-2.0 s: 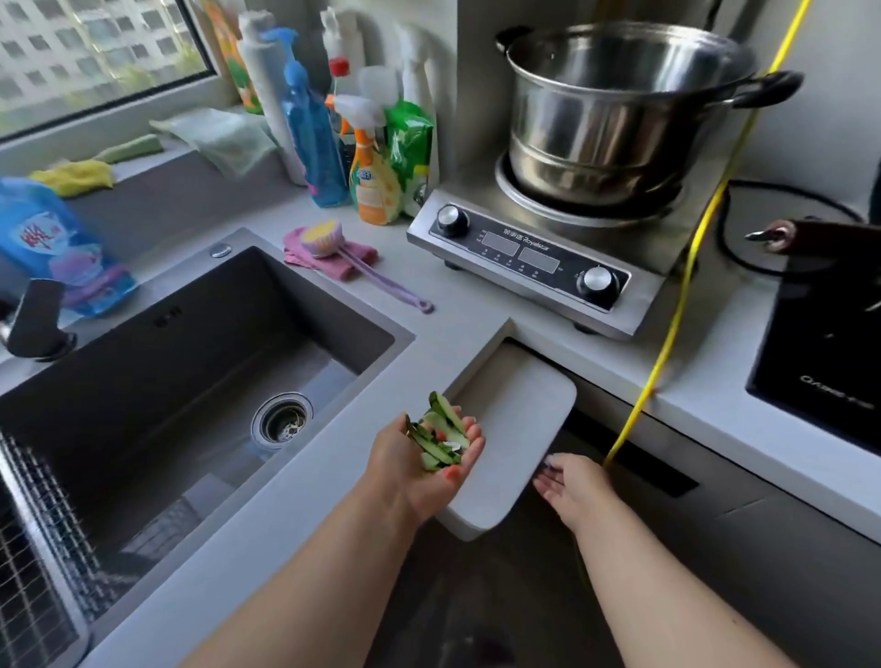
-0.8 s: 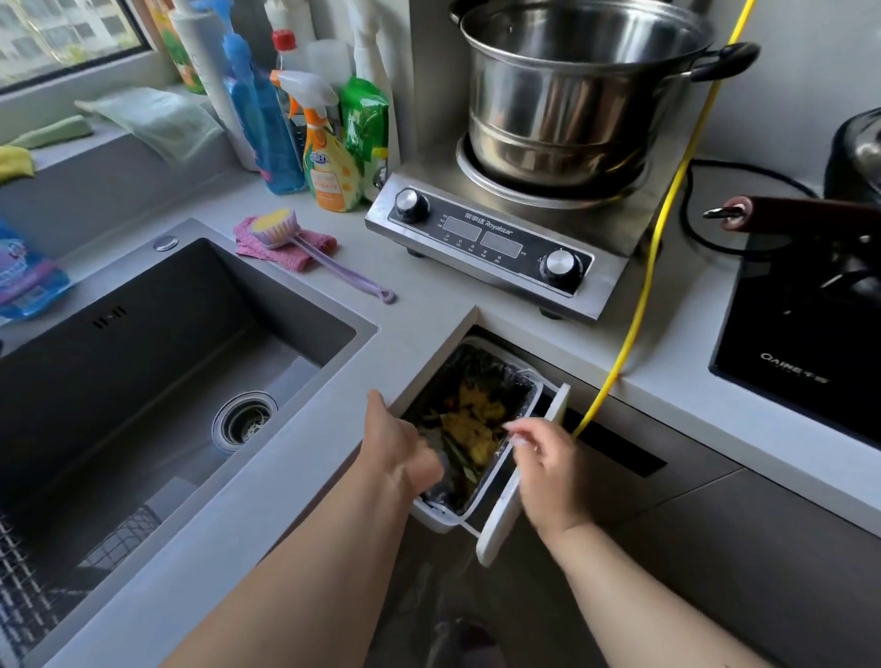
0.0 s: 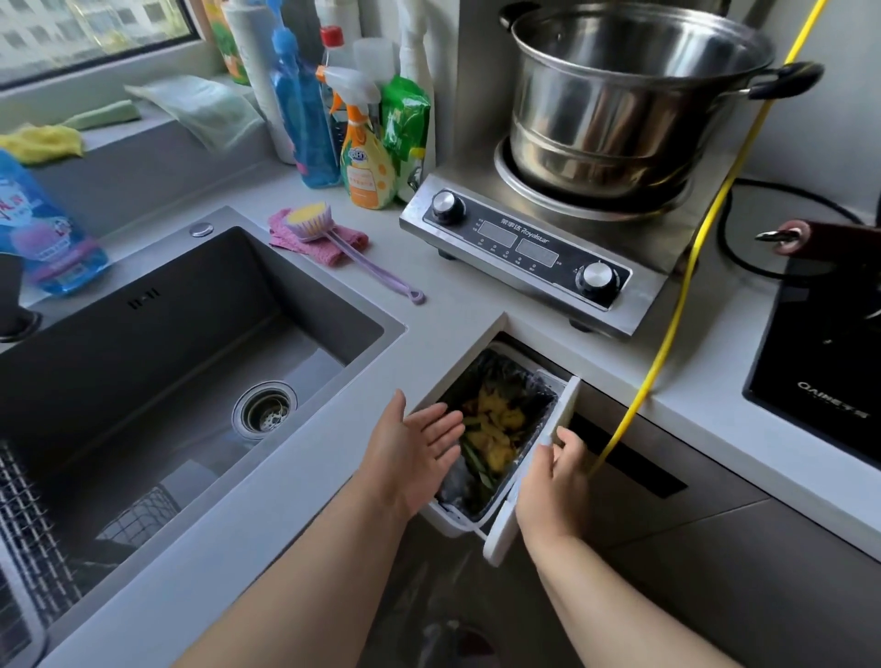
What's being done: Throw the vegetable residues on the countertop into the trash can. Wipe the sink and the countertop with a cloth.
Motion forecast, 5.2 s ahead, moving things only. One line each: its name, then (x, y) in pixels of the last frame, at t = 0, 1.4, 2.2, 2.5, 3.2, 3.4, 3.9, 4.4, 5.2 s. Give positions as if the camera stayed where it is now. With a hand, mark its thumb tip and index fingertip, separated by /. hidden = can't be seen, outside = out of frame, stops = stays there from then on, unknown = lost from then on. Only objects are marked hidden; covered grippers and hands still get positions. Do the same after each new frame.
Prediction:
white trash can lid: (530, 471) (469, 442) hidden hidden hidden hidden hidden hidden hidden
purple dish brush with yellow bristles: (340, 245) (340, 245) (252, 185) (186, 181) (141, 200) (149, 199) (149, 199) (149, 199) (159, 205)
pink cloth: (315, 240) (315, 240) (315, 240) (315, 240) (315, 240) (315, 240) (308, 246) (293, 147) (298, 218)
left hand: (406, 393)/(451, 408) (335, 337)/(386, 340) (238, 273)/(263, 274) (214, 241)/(231, 238) (190, 262)/(209, 256) (192, 262)/(212, 257) (221, 271)/(240, 266) (171, 266)/(192, 260) (161, 207)/(147, 211)
right hand: (549, 442)/(556, 425) (432, 312)/(431, 300) (339, 240)/(343, 230) (282, 212)/(285, 205) (229, 177)/(219, 166) (274, 191)/(281, 187) (297, 206)/(295, 228) (286, 95)/(264, 100) (267, 235)/(268, 219)

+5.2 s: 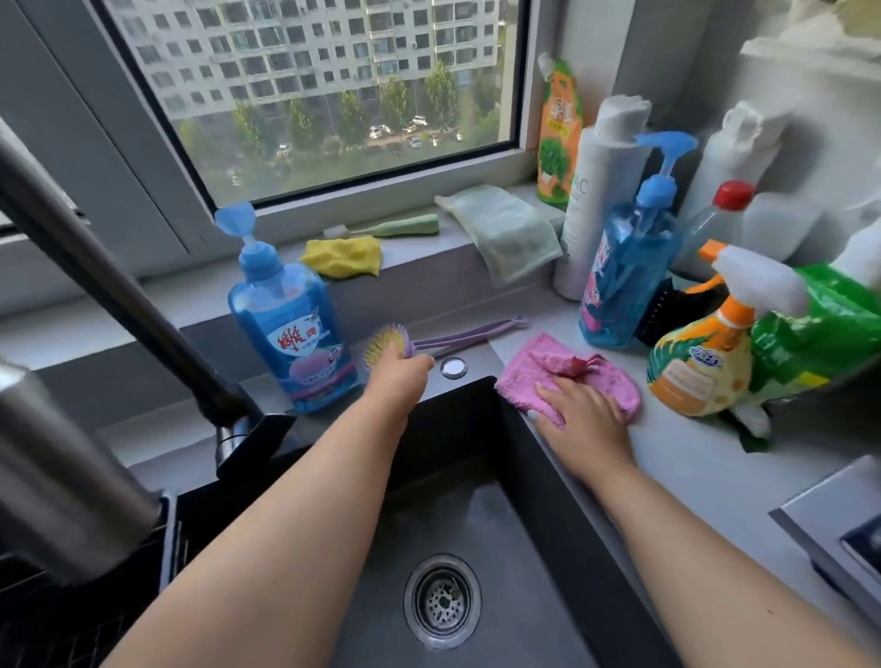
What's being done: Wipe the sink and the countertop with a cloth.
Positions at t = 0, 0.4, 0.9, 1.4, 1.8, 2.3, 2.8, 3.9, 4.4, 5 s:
purple dish brush with yellow bristles: (428, 343) (471, 306) (465, 312) stops
pink cloth: (566, 381) (566, 379) (495, 369) (400, 391) (392, 393) (345, 426) (580, 397) (681, 528) outside outside
blue dish soap pump bottle: (290, 335) (290, 335) (290, 335) (290, 335) (299, 323) (295, 301) (325, 343) stops
left hand: (436, 360)/(414, 346) (490, 325)/(459, 322) (279, 280)/(181, 239) (282, 277)/(248, 247) (321, 313)/(264, 271) (310, 292)/(245, 237) (335, 353)/(291, 284) (498, 658)/(481, 616) outside outside
right hand: (532, 409)/(535, 381) (530, 395)/(548, 365) (462, 373)/(467, 346) (358, 409)/(374, 373) (338, 424)/(364, 375) (324, 463)/(300, 449) (569, 375)/(559, 356) (641, 563)/(631, 496) outside outside

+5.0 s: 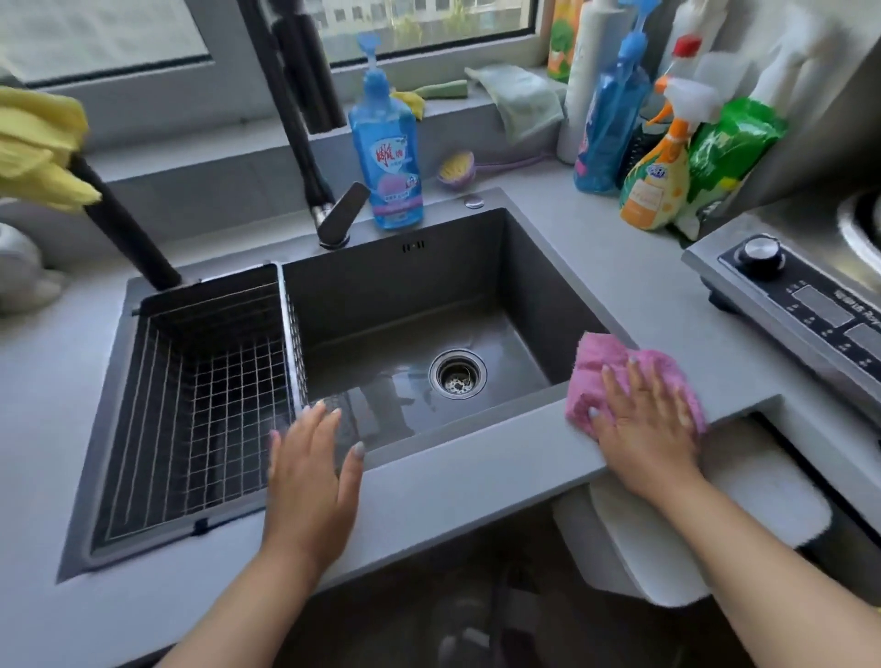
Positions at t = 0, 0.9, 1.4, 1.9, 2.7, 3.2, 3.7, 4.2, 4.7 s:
pink cloth: (632, 388) (142, 592) (16, 520) (50, 333) outside outside outside outside outside
left hand: (359, 443)/(340, 408) (18, 575)/(42, 532) outside outside outside outside outside unknown
right hand: (596, 400)/(614, 354) outside/(94, 589) outside outside/(28, 321) outside outside outside outside outside

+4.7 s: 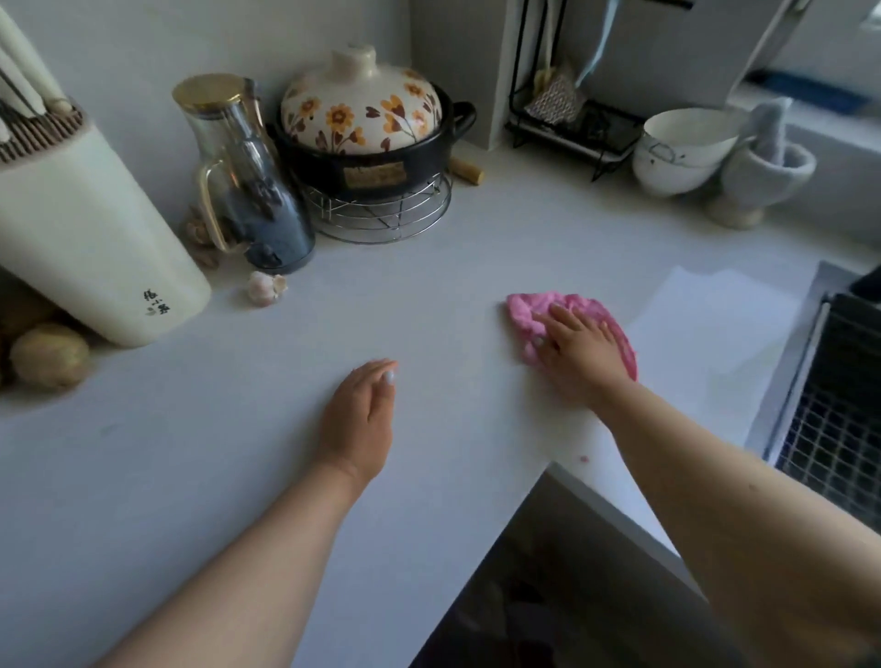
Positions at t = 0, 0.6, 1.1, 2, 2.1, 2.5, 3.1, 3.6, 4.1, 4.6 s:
pink cloth: (573, 335) (601, 412) (825, 334) (693, 308) (734, 279) (800, 260) (633, 361) (775, 515) outside outside
left hand: (389, 373)/(395, 365) (367, 371)/(382, 367) (456, 333)/(440, 351) (607, 288)/(580, 299) (605, 301)/(573, 302) (616, 292)/(577, 300) (542, 260)/(544, 269) (763, 319)/(731, 325) (861, 365)/(842, 340) (856, 362)/(840, 338)
right hand: (529, 334)/(536, 308) (584, 451)/(557, 409) (814, 353)/(804, 345) (653, 325)/(640, 292) (689, 291)/(686, 261) (742, 247)/(774, 233) (587, 395)/(585, 368) (796, 512)/(765, 492) outside outside

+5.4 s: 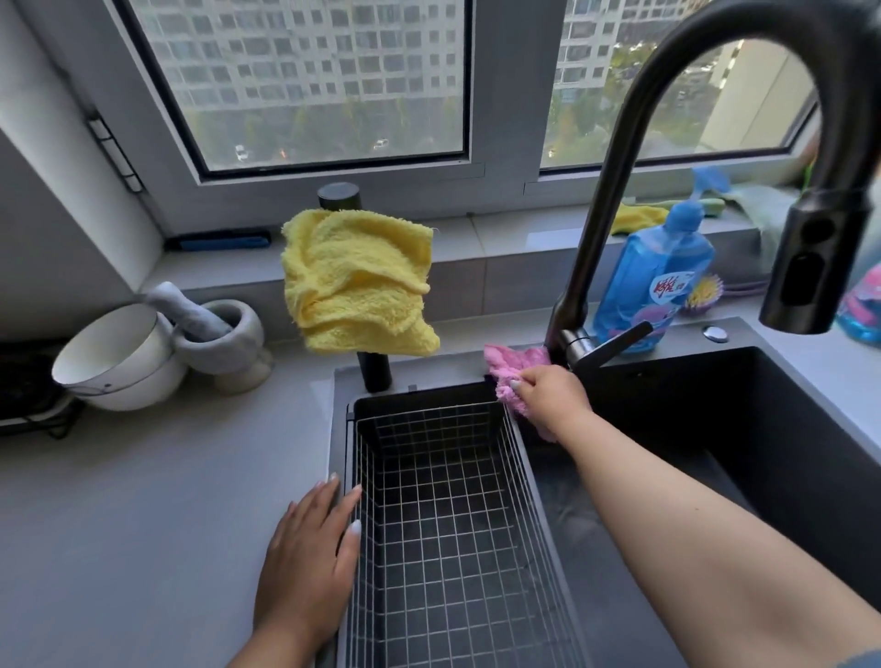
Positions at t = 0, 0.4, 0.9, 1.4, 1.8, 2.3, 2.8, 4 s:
pink cloth: (519, 379) (560, 513) (455, 622) (422, 660) outside outside outside (879, 398)
left hand: (350, 518)/(357, 475) (418, 502)/(413, 458) (410, 576)/(421, 565) (362, 634)/(364, 625) outside/(387, 619) outside (560, 642)/(572, 639) (680, 480)/(689, 475)
right hand: (514, 379)/(513, 391) (576, 453)/(540, 466) (509, 622)/(490, 618) (479, 620)/(460, 612) (499, 586)/(447, 621) outside outside (862, 413)/outside

